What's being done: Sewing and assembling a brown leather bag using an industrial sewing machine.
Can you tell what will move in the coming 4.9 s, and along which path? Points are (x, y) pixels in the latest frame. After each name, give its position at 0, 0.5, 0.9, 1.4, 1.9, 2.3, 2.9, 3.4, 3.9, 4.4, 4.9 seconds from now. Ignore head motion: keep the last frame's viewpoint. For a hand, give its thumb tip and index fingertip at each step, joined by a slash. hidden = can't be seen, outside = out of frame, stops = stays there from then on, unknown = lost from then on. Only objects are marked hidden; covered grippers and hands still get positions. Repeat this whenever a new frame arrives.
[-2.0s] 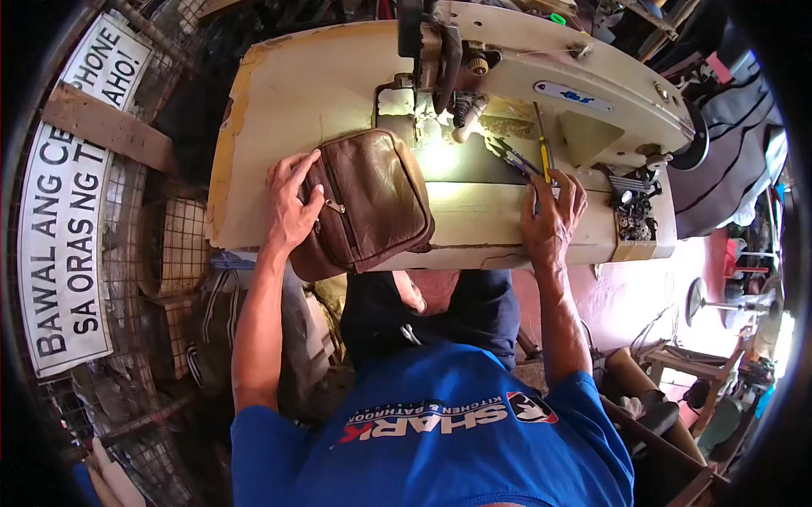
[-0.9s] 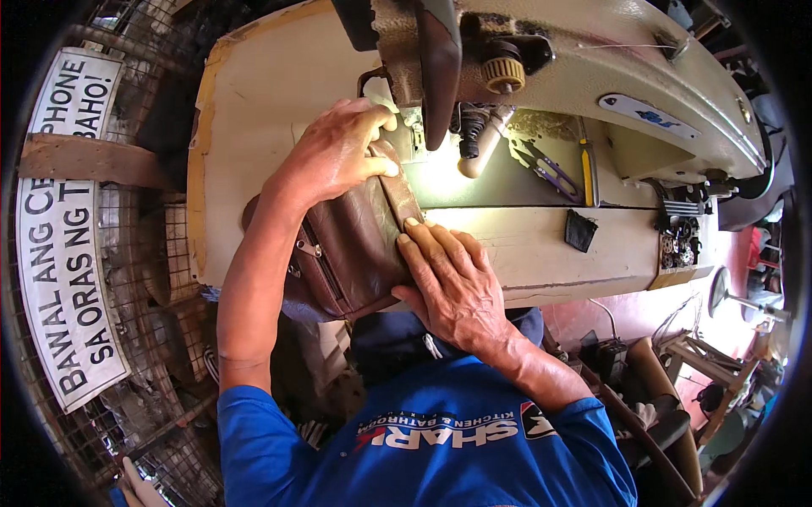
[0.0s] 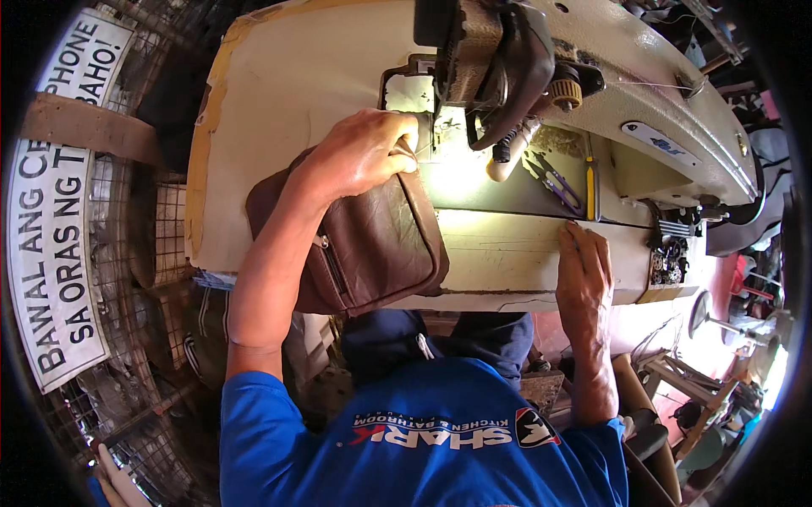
brown leather bag: (362, 238) (364, 238) (363, 239) (364, 243) (362, 240) (365, 237) (361, 230) (359, 229) (357, 230) (364, 218) (365, 216)
small black patch: (542, 224) (501, 206) (434, 202) (447, 224) (475, 231) (462, 198) (534, 198) stops
left hand: (412, 163)/(402, 144) (413, 163)/(396, 147) (414, 163)/(398, 148) (416, 160)/(400, 145) (414, 161)/(396, 146) (412, 167)/(397, 154) (403, 156)/(386, 145) (398, 158)/(383, 141) (398, 153)/(383, 139) (407, 127)/(407, 125) (411, 130)/(410, 130)
right hand: (570, 262)/(569, 228) (500, 247)/(498, 215) (446, 253)/(434, 219) (467, 269)/(454, 247) (485, 276)/(477, 252) (473, 239)/(462, 203) (444, 238)/(449, 213) (423, 231)/(430, 213) (425, 231)/(432, 210) (441, 205)/(443, 201) (447, 233)/(435, 190)

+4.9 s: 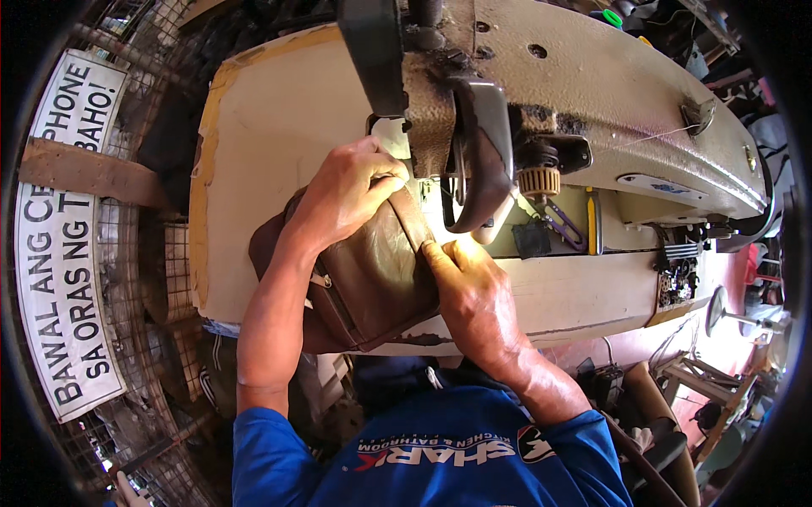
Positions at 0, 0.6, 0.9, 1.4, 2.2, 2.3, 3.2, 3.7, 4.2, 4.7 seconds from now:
brown leather bag: (360, 269) (359, 268) (360, 268) (358, 219) (360, 212) (359, 213) (349, 196) (348, 192) (344, 178) (345, 179)
left hand: (400, 177)/(400, 176) (399, 176)/(401, 173) (400, 173)/(395, 176) (420, 150)/(418, 136) (423, 156)/(430, 139) (421, 154)/(428, 138) (418, 270)/(430, 228) (419, 263)/(430, 229) (418, 254)/(423, 218) (386, 249)/(423, 221)
right hand: (445, 279)/(430, 236) (441, 283)/(437, 241) (443, 272)/(440, 247) (439, 236)/(434, 224) (437, 232)/(435, 219) (436, 233)/(434, 219) (427, 319)/(415, 288) (430, 317)/(412, 286) (421, 311)/(407, 273) (420, 315)/(410, 274)

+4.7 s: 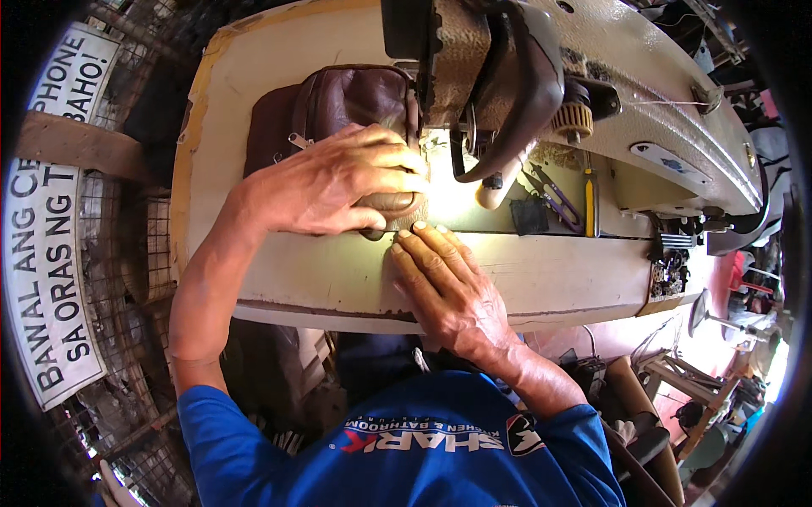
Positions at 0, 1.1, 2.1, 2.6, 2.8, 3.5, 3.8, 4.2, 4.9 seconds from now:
small black patch: (529, 215) (529, 215) (430, 182) (428, 194) (441, 214) (396, 237) (363, 228) (340, 240) (528, 205)
left hand: (379, 220)/(418, 192) (411, 211)/(419, 197) (407, 215)/(417, 195) (406, 211)/(423, 198) (417, 203)/(429, 185) (417, 195)/(415, 178) (419, 198)/(416, 186) (413, 201)/(417, 189) (397, 195)/(409, 190)
right hand: (411, 291)/(402, 248) (408, 273)/(403, 242) (461, 213)/(449, 184) (456, 222)/(443, 200) (466, 226)/(462, 208) (432, 257)/(423, 225) (396, 266)/(385, 231) (382, 277)/(365, 239) (419, 286)/(401, 239)

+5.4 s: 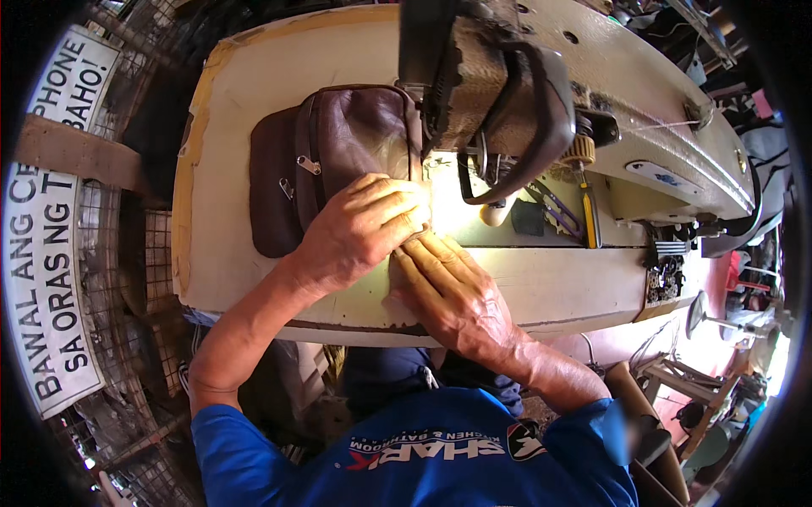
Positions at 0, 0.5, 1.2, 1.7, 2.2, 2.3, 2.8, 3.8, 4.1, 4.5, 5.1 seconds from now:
brown leather bag: (340, 167) (339, 164) (343, 142) (340, 141) (340, 139) (336, 140) (339, 138) (345, 125) (337, 132) (330, 136) (325, 150)
left hand: (408, 236)/(423, 214) (410, 229)/(423, 209) (411, 200)/(420, 181) (417, 176)/(418, 170) (407, 204)/(419, 184) (408, 208)/(420, 187) (404, 211)/(417, 188) (408, 196)/(411, 177) (403, 198)/(406, 180) (406, 197)/(414, 181) (408, 193)/(413, 173)
right hand: (415, 300)/(407, 253) (416, 293)/(408, 248) (399, 273)/(402, 223) (430, 215)/(428, 188) (440, 230)/(428, 204) (440, 238)/(431, 215) (437, 244)/(428, 210) (441, 236)/(430, 193) (435, 237)/(426, 204) (434, 250)/(432, 213) (444, 243)/(430, 206)

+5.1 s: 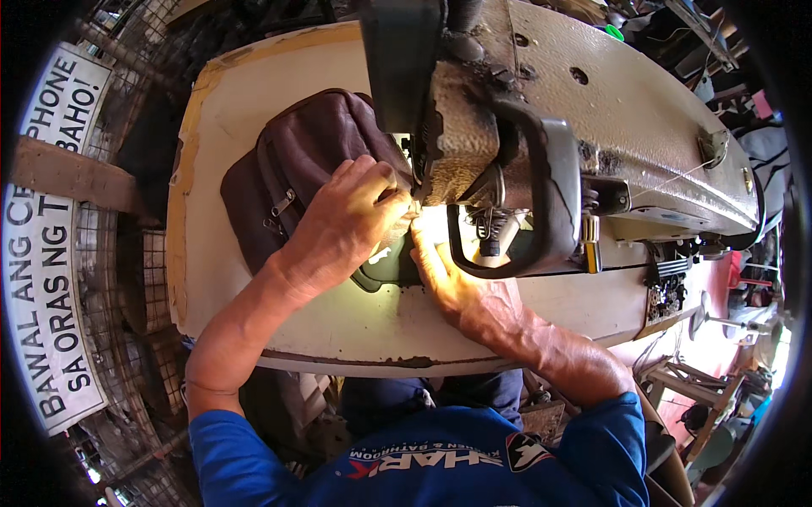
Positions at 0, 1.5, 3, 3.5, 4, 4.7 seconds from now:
brown leather bag: (315, 180) (309, 207) (319, 245) (326, 254) stops
left hand: (401, 223)/(406, 202) (407, 219)/(403, 205) (415, 202)/(400, 189) (406, 195)/(389, 191) (362, 295)/(417, 273) (371, 290)/(398, 251)
right hand: (440, 271)/(425, 234) (455, 274)/(450, 248) (759, 141)/(761, 133) (741, 186)/(741, 162) (433, 382)/(423, 351) (390, 377)/(374, 354)

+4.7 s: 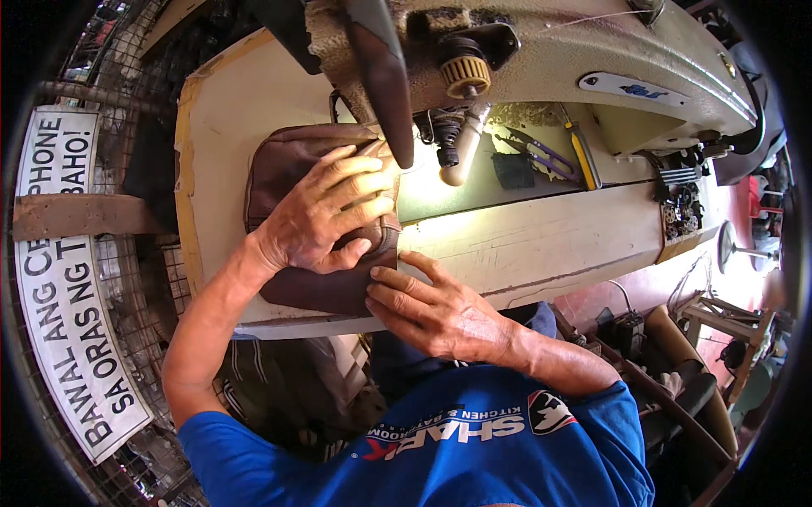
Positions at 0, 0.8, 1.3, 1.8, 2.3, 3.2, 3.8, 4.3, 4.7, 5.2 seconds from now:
brown leather bag: (322, 215) (319, 215) (318, 214) (319, 222) (330, 234) (338, 237) (336, 233) (333, 234) (341, 238) (340, 233)
left hand: (369, 242)/(389, 200) (353, 212)/(368, 187) (346, 180)/(359, 179) (370, 216)/(386, 181) (393, 237)/(392, 184) (403, 235)/(404, 185) (401, 247)/(406, 209) (392, 233)/(394, 209) (405, 231)/(409, 203) (400, 231)/(394, 193)
right hand: (405, 328)/(384, 307) (376, 305)/(365, 285) (371, 269)/(355, 232) (381, 299)/(365, 277) (409, 309)/(391, 284) (429, 306)/(404, 277) (434, 306)/(411, 279) (433, 305)/(410, 281) (446, 299)/(425, 274) (443, 300)/(421, 273)

